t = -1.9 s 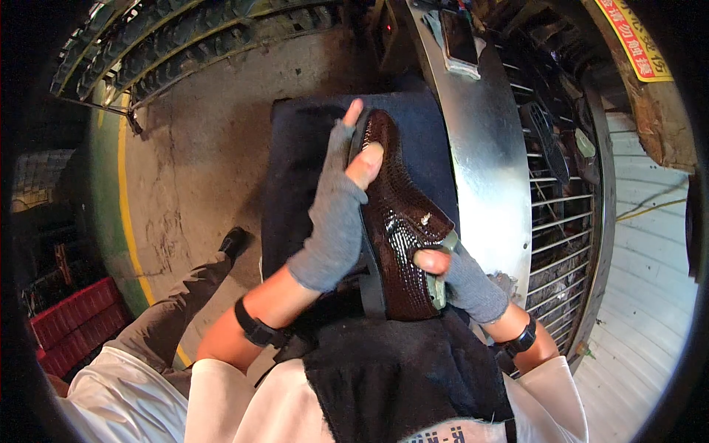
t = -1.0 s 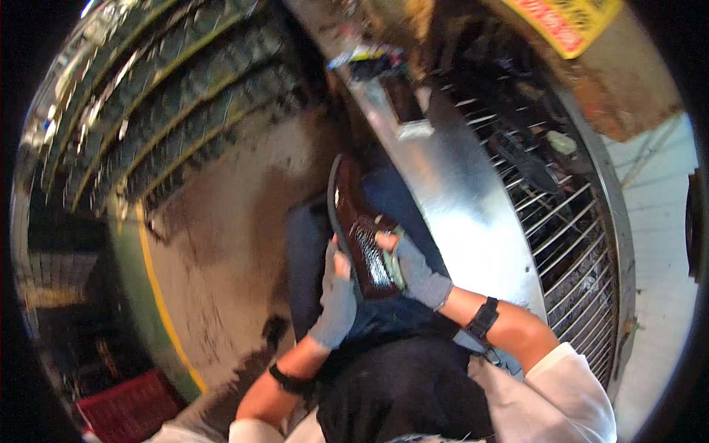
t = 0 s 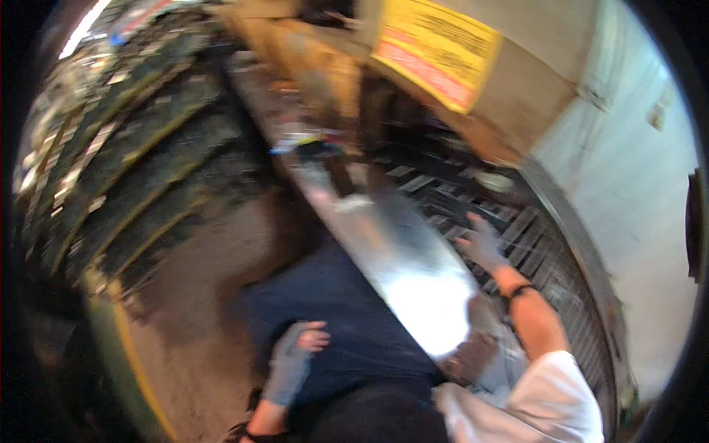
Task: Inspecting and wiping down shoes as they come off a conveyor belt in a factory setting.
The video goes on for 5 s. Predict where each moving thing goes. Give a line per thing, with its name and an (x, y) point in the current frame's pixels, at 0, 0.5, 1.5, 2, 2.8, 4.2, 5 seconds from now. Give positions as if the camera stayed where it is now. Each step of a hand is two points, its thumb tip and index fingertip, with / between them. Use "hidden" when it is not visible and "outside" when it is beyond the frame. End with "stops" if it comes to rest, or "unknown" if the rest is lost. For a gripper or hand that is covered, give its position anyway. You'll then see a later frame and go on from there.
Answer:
glossy brown shoe upper on green last: (501, 187) (501, 187) (497, 232) (354, 349) (366, 328) (326, 350) (324, 384)
black rubber sole: (449, 213) (415, 268) (343, 340) (329, 367) (331, 333) (292, 299) (300, 346)
left hand: (311, 331)/(320, 325) (414, 326)/(402, 283) (336, 345)/(333, 333) (354, 321)/(347, 278) (324, 298)/(315, 267) (263, 308)/(294, 278) (325, 390)/(290, 327)
right hand: (460, 242)/(463, 225) (440, 233)/(427, 249) (500, 253)/(500, 215) (379, 408)/(332, 408) (382, 326)/(357, 332) (348, 333)/(329, 343) (342, 371)/(337, 382)

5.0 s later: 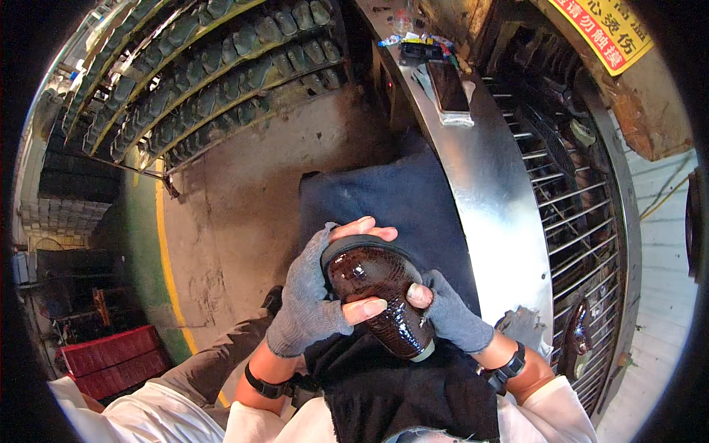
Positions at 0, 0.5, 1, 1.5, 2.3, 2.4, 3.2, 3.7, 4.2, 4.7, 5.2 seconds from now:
glossy brown shoe upper on green last: (379, 297) (344, 287) (438, 250) (422, 261) (438, 343) (438, 336) (373, 262) (394, 276) (412, 273) (415, 250) (398, 201)
black rubber sole: (366, 243) (323, 236) (398, 256) (382, 259) (394, 346) (390, 341) (409, 236) (392, 215) (377, 283) (386, 292) (371, 182)
left hand: (384, 305)/(364, 215) (316, 324)/(271, 217) (404, 222)/(405, 190) (377, 258)/(388, 230) (391, 280)/(406, 292) (391, 280)/(405, 288) (317, 228)/(382, 224) (381, 268)/(383, 223) (361, 164)/(399, 151) (394, 193)/(361, 143) (369, 212)/(391, 208)
right hand: (404, 287)/(386, 298) (440, 272)/(400, 275) (441, 277)/(435, 224) (400, 305)/(414, 244) (412, 378)/(421, 308) (407, 376)/(419, 307) (403, 316)/(421, 239) (397, 285)/(398, 192) (398, 255)/(380, 224) (422, 255)/(402, 247) (412, 196)/(398, 200)

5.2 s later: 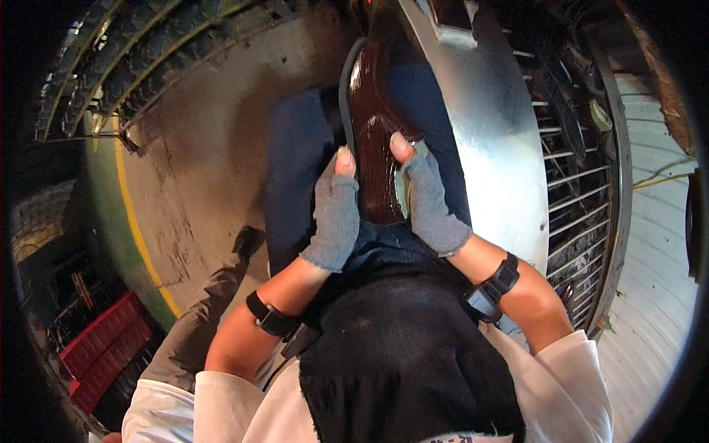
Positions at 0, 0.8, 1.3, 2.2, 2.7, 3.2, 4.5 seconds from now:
glossy brown shoe upper on green last: (379, 138) (334, 154) (557, 189) hidden hidden (578, 285) (578, 285)
black rubber sole: (347, 116) (377, 128) (514, 174) hidden hidden hidden hidden
black rubber sole: (566, 116) (566, 116) (566, 116) (561, 126) (392, 180) (281, 187) (376, 235)
glossy brown shoe upper on green last: (602, 124) (602, 124) (602, 124) (602, 124) (602, 124) (601, 144) (478, 281)
left hand: (344, 154)/(371, 148) (308, 208)/(288, 108) (391, 159)/(404, 159) (376, 195)/(380, 179) (385, 195)/(391, 183) (263, 212)/(272, 198) (359, 127)/(379, 83)
right hand: (400, 136)/(380, 139) (421, 149)/(379, 110) (557, 176)/(525, 156) (562, 145)/(563, 156) (582, 129)/(566, 131) (609, 139)/(597, 137) (464, 219)/(410, 226)

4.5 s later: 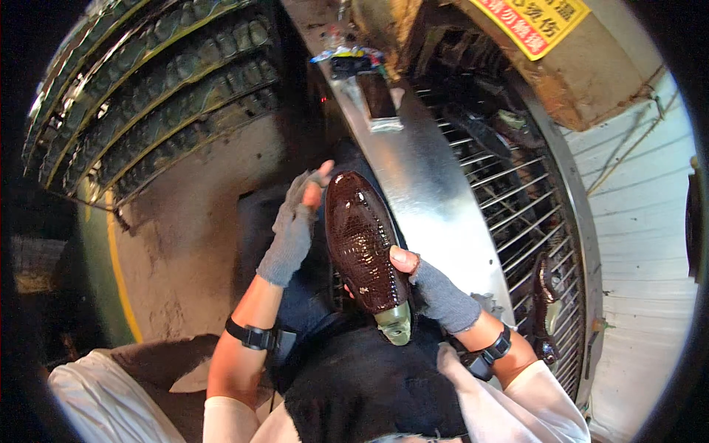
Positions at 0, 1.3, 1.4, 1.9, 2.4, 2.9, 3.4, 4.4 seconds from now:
black rubber sole: (330, 271) (315, 182) (314, 187) (304, 229) (275, 240) (338, 252) (327, 245) (352, 333)
glossy brown shoe upper on green last: (366, 249) (317, 229) (315, 228) (319, 255) (303, 263) (365, 232) (342, 226) (355, 314)
left hand: (309, 197)/(325, 166) (294, 188)/(332, 162) (320, 227)/(330, 167) (338, 284)/(310, 201) (263, 322)/(217, 212) (349, 223)/(343, 192) (311, 239)/(325, 215) (342, 276)/(357, 280)
right hand: (391, 247)/(357, 265) (372, 229)/(338, 244) (372, 234)/(337, 253) (359, 267)/(334, 289) (387, 265)/(356, 286) (383, 269)/(366, 216) (348, 283)/(348, 225) (382, 368)/(375, 296)

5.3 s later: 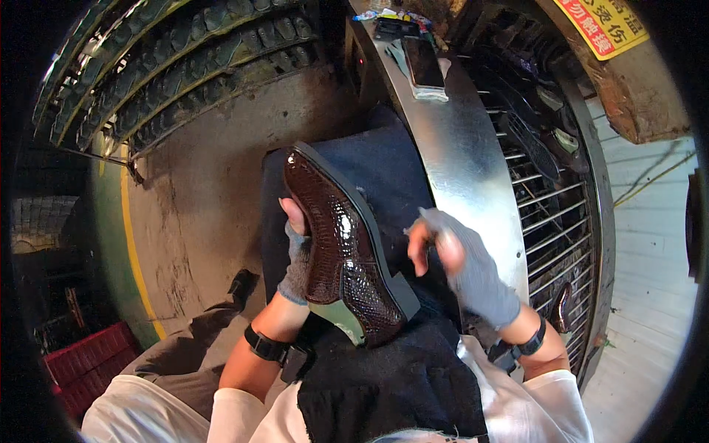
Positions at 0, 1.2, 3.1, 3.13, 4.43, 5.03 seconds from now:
black rubber sole: (369, 227) (326, 259) hidden hidden hidden hidden
glossy brown shoe upper on green last: (338, 249) (364, 247) hidden hidden hidden hidden
left hand: (281, 199)/(347, 194) (327, 129)/(360, 123) (101, 253)/(113, 229) (102, 257)/(113, 231) (251, 237)/(244, 220) (86, 194)/(76, 205)
right hand: (427, 245)/(411, 257) (380, 204)/(341, 213) (400, 222)/(381, 207) (395, 214)/(377, 201) (390, 184)/(377, 173) (389, 184)/(381, 173)

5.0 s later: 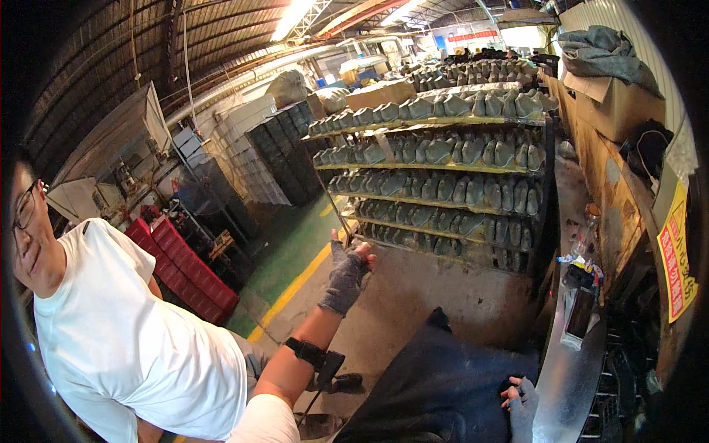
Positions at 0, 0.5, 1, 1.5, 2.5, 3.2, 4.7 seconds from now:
left hand: (355, 244)/(335, 235) (344, 245)/(331, 236) (357, 258)/(338, 246) (354, 259)/(344, 249) (426, 362)/(424, 356) stops
right hand: (513, 388)/(514, 379) (514, 387)/(514, 380) (511, 387)/(510, 381) (512, 387)/(511, 381) (530, 370)/(522, 370) (509, 390)/(515, 376) (506, 394)/(509, 385)

